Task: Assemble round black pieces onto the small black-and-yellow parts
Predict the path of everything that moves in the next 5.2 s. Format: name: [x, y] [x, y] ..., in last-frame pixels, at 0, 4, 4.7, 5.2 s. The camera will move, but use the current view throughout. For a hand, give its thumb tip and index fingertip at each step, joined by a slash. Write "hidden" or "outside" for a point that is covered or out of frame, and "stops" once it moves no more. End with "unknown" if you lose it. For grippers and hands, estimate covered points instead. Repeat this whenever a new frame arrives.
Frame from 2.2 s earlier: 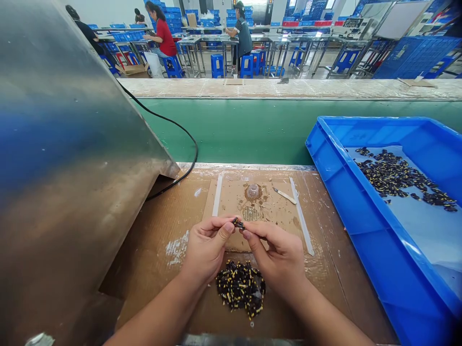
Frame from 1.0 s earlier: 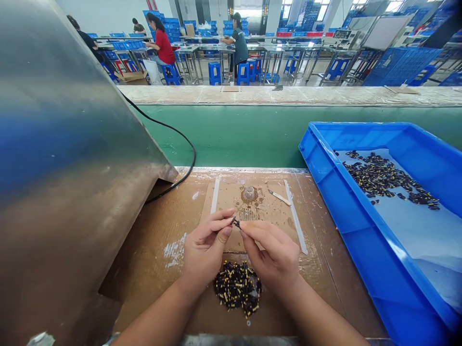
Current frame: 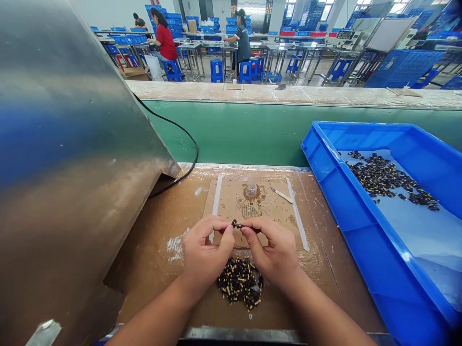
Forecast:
small black-and-yellow part: hidden hidden [266, 192] [255, 183]
left hand: [229, 229]/[232, 233] outside unknown

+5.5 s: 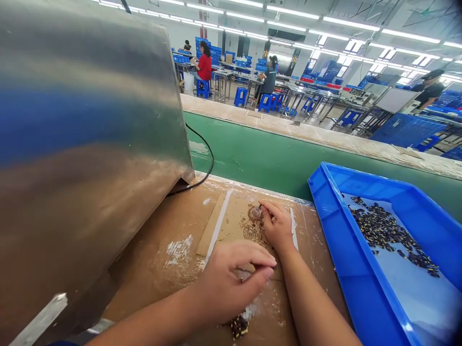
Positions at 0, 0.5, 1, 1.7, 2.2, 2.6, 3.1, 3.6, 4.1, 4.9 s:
small black-and-yellow part: [260, 206] [260, 207] [260, 205] [273, 204] [266, 229] [267, 239] [263, 242] [254, 240] stops
round black piece: hidden [259, 245] [257, 244] [246, 231] [245, 229] [247, 231] [249, 233] [247, 233] [248, 235] [252, 237]
left hand: [270, 270]/[281, 267] [260, 250]/[259, 247] [259, 247]/[257, 245] [247, 230]/[244, 232] [249, 231]/[245, 230] [242, 241]/[255, 235] [251, 235]/[249, 233] [248, 234]/[246, 234] [248, 236]/[247, 235] [244, 236]/[249, 234]
right hand: [265, 208]/[257, 201] [264, 208]/[257, 202] [264, 208]/[258, 201] [277, 209]/[274, 202] [271, 227]/[267, 225] [271, 236]/[266, 236] [268, 241]/[264, 238] [257, 251]/[257, 241] [255, 250]/[255, 241] [260, 251]/[259, 242]

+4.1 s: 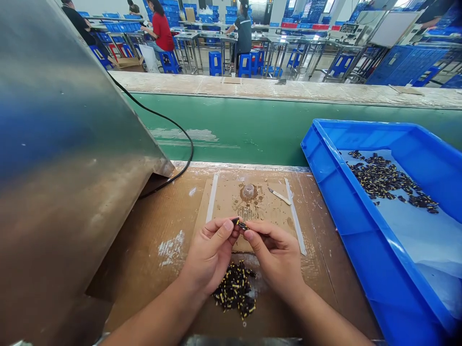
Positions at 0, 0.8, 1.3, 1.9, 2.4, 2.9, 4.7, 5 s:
small black-and-yellow part: [241, 226] [244, 225] [281, 244] hidden hidden hidden hidden hidden
round black piece: [235, 222] [241, 223] [285, 246] hidden hidden hidden hidden hidden
left hand: [234, 224]/[235, 222] [231, 224]/[237, 219] [236, 225]/[233, 219] [237, 226]/[232, 221] [239, 228]/[233, 222] [240, 228]/[235, 222] outside unknown
right hand: [246, 236]/[244, 227] [252, 235]/[247, 229] [294, 253]/[286, 246] outside outside outside unknown

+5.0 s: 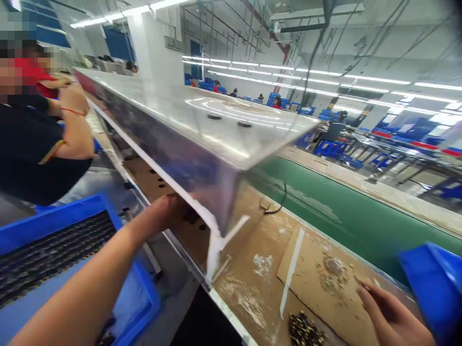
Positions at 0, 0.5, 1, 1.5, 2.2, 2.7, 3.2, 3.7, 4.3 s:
small black-and-yellow part: hidden [345, 259] [343, 259] [343, 259] [347, 260] [353, 281] [413, 295] [370, 284] [340, 286]
round black piece: hidden hidden hidden [337, 288] [329, 277] [326, 271] [327, 269] [331, 271] [334, 272]
right hand: [356, 284]/[358, 279] [353, 263]/[346, 256] [349, 263]/[341, 256] [349, 263]/[342, 256] [353, 264]/[348, 261] [361, 281]/[353, 280] [411, 303]/[414, 297] [377, 288]/[375, 286] [342, 299]/[345, 287]

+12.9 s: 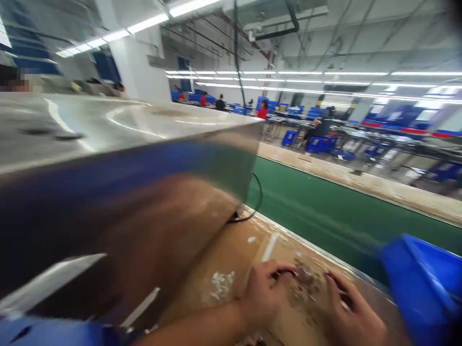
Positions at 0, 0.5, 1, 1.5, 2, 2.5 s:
round black piece: [293, 274] [288, 270] [289, 272] [286, 269] [285, 266] [284, 265]
small black-and-yellow part: hidden [326, 270] [338, 275] hidden hidden hidden
left hand: [295, 276]/[298, 272] [293, 270]/[289, 267] [293, 271]/[289, 267] [292, 271]/[285, 266] [290, 268]/[285, 262] [286, 266]/[285, 262]
right hand: [326, 277]/[329, 274] [329, 274]/[326, 268] [344, 284]/[342, 273] outside/[345, 335] outside outside

